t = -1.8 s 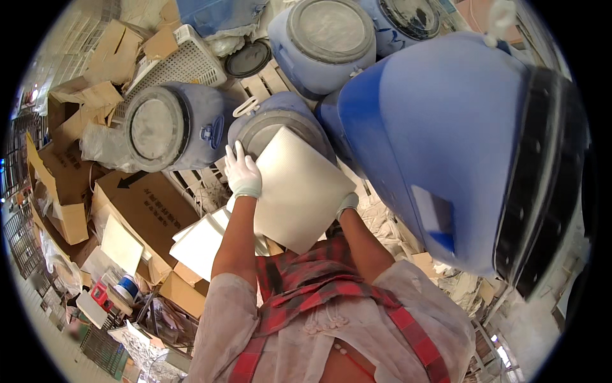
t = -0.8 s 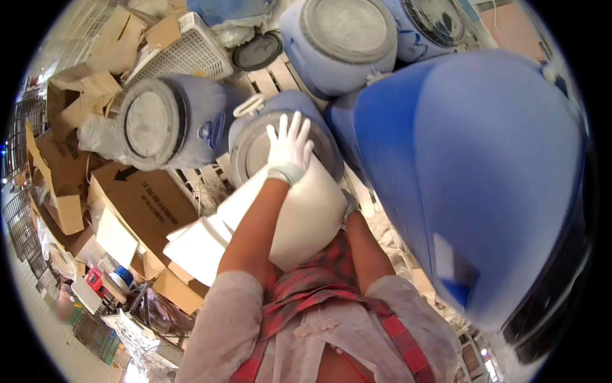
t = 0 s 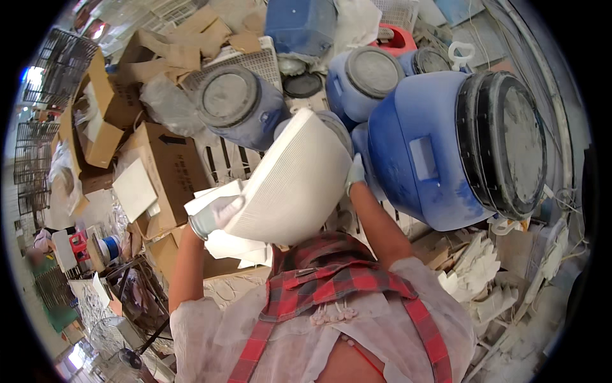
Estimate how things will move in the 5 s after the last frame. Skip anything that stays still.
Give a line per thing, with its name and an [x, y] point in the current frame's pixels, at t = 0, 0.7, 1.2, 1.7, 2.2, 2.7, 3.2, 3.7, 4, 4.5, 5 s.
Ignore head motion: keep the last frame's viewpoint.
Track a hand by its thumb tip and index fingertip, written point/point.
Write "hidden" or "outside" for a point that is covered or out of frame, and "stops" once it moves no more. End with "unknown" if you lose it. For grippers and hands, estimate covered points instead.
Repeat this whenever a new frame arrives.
white ribbed foam sheet: [295, 184] [339, 189] [343, 202] [340, 209] [345, 204] [354, 210] [352, 200] [374, 174] [389, 191] [312, 169] [322, 151]
stack of white foam sheets: [289, 180] [323, 170] [324, 176] [324, 182] [327, 184] [319, 186] [322, 183] [311, 189] [264, 187] [192, 209] [284, 209]
left hand: [241, 200]/[247, 202] [330, 168]/[324, 159] [325, 176]/[332, 173] [313, 134]/[315, 121] [317, 127]/[320, 123] [300, 126]/[302, 120] [312, 123]/[313, 128] [295, 177]/[295, 168] [226, 201]/[228, 188] [168, 239]/[166, 227] [223, 214]/[234, 201]
right hand: [355, 153]/[337, 154] [333, 177]/[333, 165] [322, 198]/[340, 170] [330, 205]/[340, 177] [338, 131]/[337, 123] [348, 154]/[346, 149] [331, 188]/[340, 167] [353, 182]/[370, 157] [375, 204]/[387, 181] [364, 150]/[367, 141] [339, 148]/[331, 154]

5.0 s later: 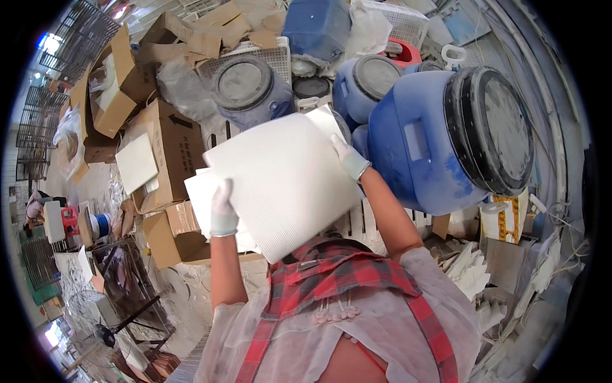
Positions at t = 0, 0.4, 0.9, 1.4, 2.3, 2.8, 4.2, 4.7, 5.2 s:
white ribbed foam sheet: [325, 123] [325, 123] [325, 123] [325, 123] [325, 123] [325, 123] [325, 123] [325, 123] [309, 153]
stack of white foam sheets: [282, 184] [312, 192] [317, 193] [312, 190] [301, 207] [296, 213] [184, 196] [248, 215] [246, 222]
left hand: [224, 180]/[235, 172] [259, 164]/[285, 166] [273, 162]/[292, 164] [280, 168]/[290, 167] [285, 163]/[285, 147] [277, 176]/[280, 169] [176, 194]/[188, 184] [218, 212]/[232, 200] [218, 241]/[217, 233]
right hand: [337, 137]/[329, 144] [357, 161]/[350, 174] [363, 164]/[350, 172] [352, 158]/[340, 163] [294, 195]/[311, 144] [291, 196]/[306, 151] [366, 118]/[357, 105] [311, 158]/[311, 156] [344, 163]/[357, 161]

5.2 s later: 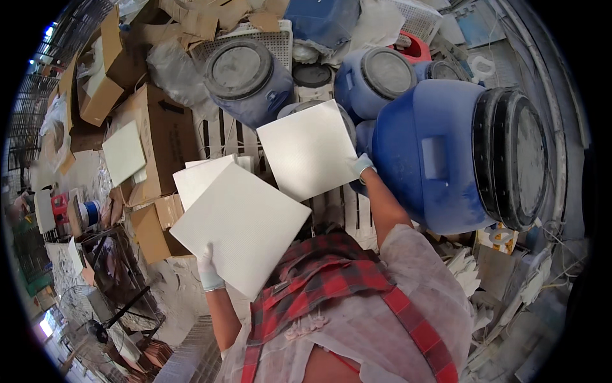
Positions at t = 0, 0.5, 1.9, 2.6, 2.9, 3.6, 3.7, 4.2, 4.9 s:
white ribbed foam sheet: [309, 150] [346, 213] [526, 236] [533, 200] [524, 196] [539, 187] [541, 194] [561, 209] [560, 225]
stack of white foam sheets: [240, 228] [171, 157] [563, 131] [478, 110] [453, 88] stops
left hand: [209, 245]/[208, 234] [129, 200]/[141, 186] [571, 96]/[565, 90] [454, 89]/[448, 90] [432, 68]/[421, 64] [511, 166]/[508, 164] [518, 169]/[515, 168] [555, 151]/[555, 156] [559, 165]/[556, 167]
right hand: [344, 160]/[358, 158] [345, 217]/[344, 212] [504, 256]/[500, 254] [534, 235]/[531, 232] [532, 230]/[527, 228] [518, 219]/[512, 214] [516, 221]/[509, 217] [508, 212]/[505, 204] [561, 168]/[558, 160]

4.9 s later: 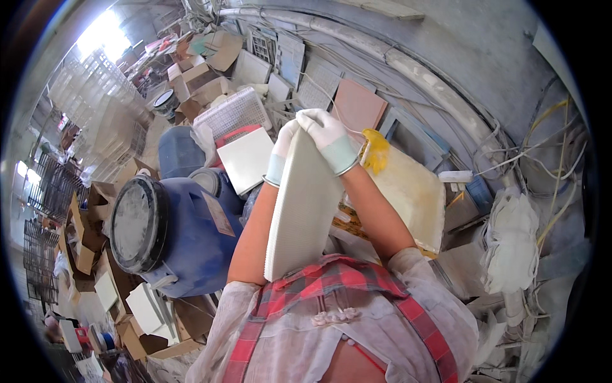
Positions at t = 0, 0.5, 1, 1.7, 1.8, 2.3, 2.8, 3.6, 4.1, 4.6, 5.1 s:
white ribbed foam sheet: [302, 203] [299, 201] [287, 200] [288, 207] [291, 205] [280, 208] [273, 212] [261, 279] [176, 329] [210, 343] [260, 318]
left hand: [295, 121]/[308, 125] [284, 124]/[295, 127] [261, 116]/[272, 118] [267, 132]/[272, 130] [272, 141]/[281, 138] [253, 123]/[263, 121] [242, 130]/[262, 127] [182, 247]/[200, 234] [130, 324]/[131, 317] [177, 327]/[176, 323] [196, 331]/[179, 323]
right hand: [302, 117]/[303, 113] [296, 116]/[297, 117] [282, 123]/[276, 113] [268, 108]/[273, 117] [274, 100]/[278, 113] [256, 104]/[262, 118] [255, 99]/[261, 119] [328, 187]/[297, 180] [208, 322]/[198, 301] [235, 346]/[239, 341] [275, 321]/[279, 319]

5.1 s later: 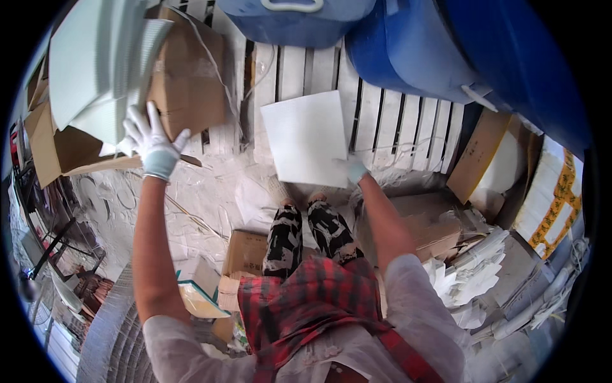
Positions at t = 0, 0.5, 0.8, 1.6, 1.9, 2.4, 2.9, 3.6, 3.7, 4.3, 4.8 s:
white ribbed foam sheet: [308, 139] [307, 143] [307, 141] [304, 141] [307, 138] [303, 144] [319, 138] [307, 135] [304, 135] [304, 157] [301, 141]
left hand: [184, 128]/[150, 100] [175, 134]/[144, 108] [175, 136]/[144, 108] unknown
right hand: [335, 160]/[338, 157] [333, 164]/[338, 163] [336, 120]/[340, 124] [319, 142]/[324, 138] [317, 132]/[314, 124] [310, 125]/[313, 121] [322, 186]/[323, 178] [314, 96]/[324, 87] [310, 98]/[321, 96] [296, 171]/[302, 161] [306, 125]/[313, 115]

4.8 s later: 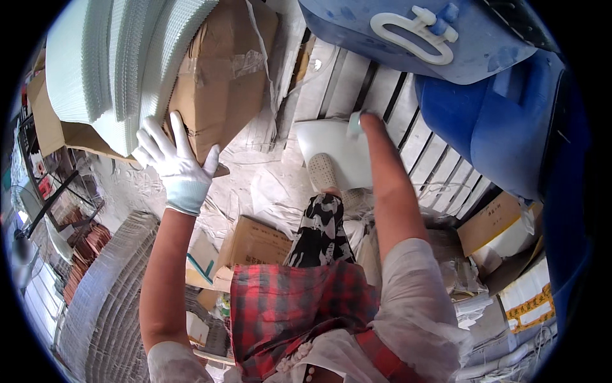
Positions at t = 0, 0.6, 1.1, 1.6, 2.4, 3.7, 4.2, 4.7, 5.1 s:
white ribbed foam sheet: [337, 153] [342, 166] [350, 220] [372, 296] [306, 364] [308, 370] [331, 363] [338, 365] hidden
left hand: [212, 145]/[169, 113] [213, 141]/[174, 109] [218, 127]/[184, 93] [285, 273]/[308, 236] [317, 331]/[334, 327] [329, 350]/[347, 340] unknown
right hand: [347, 139]/[356, 129] [342, 170]/[348, 163] [385, 237]/[385, 220] [395, 343]/[398, 329] outside outside/[284, 382] [425, 367]/[371, 346] unknown

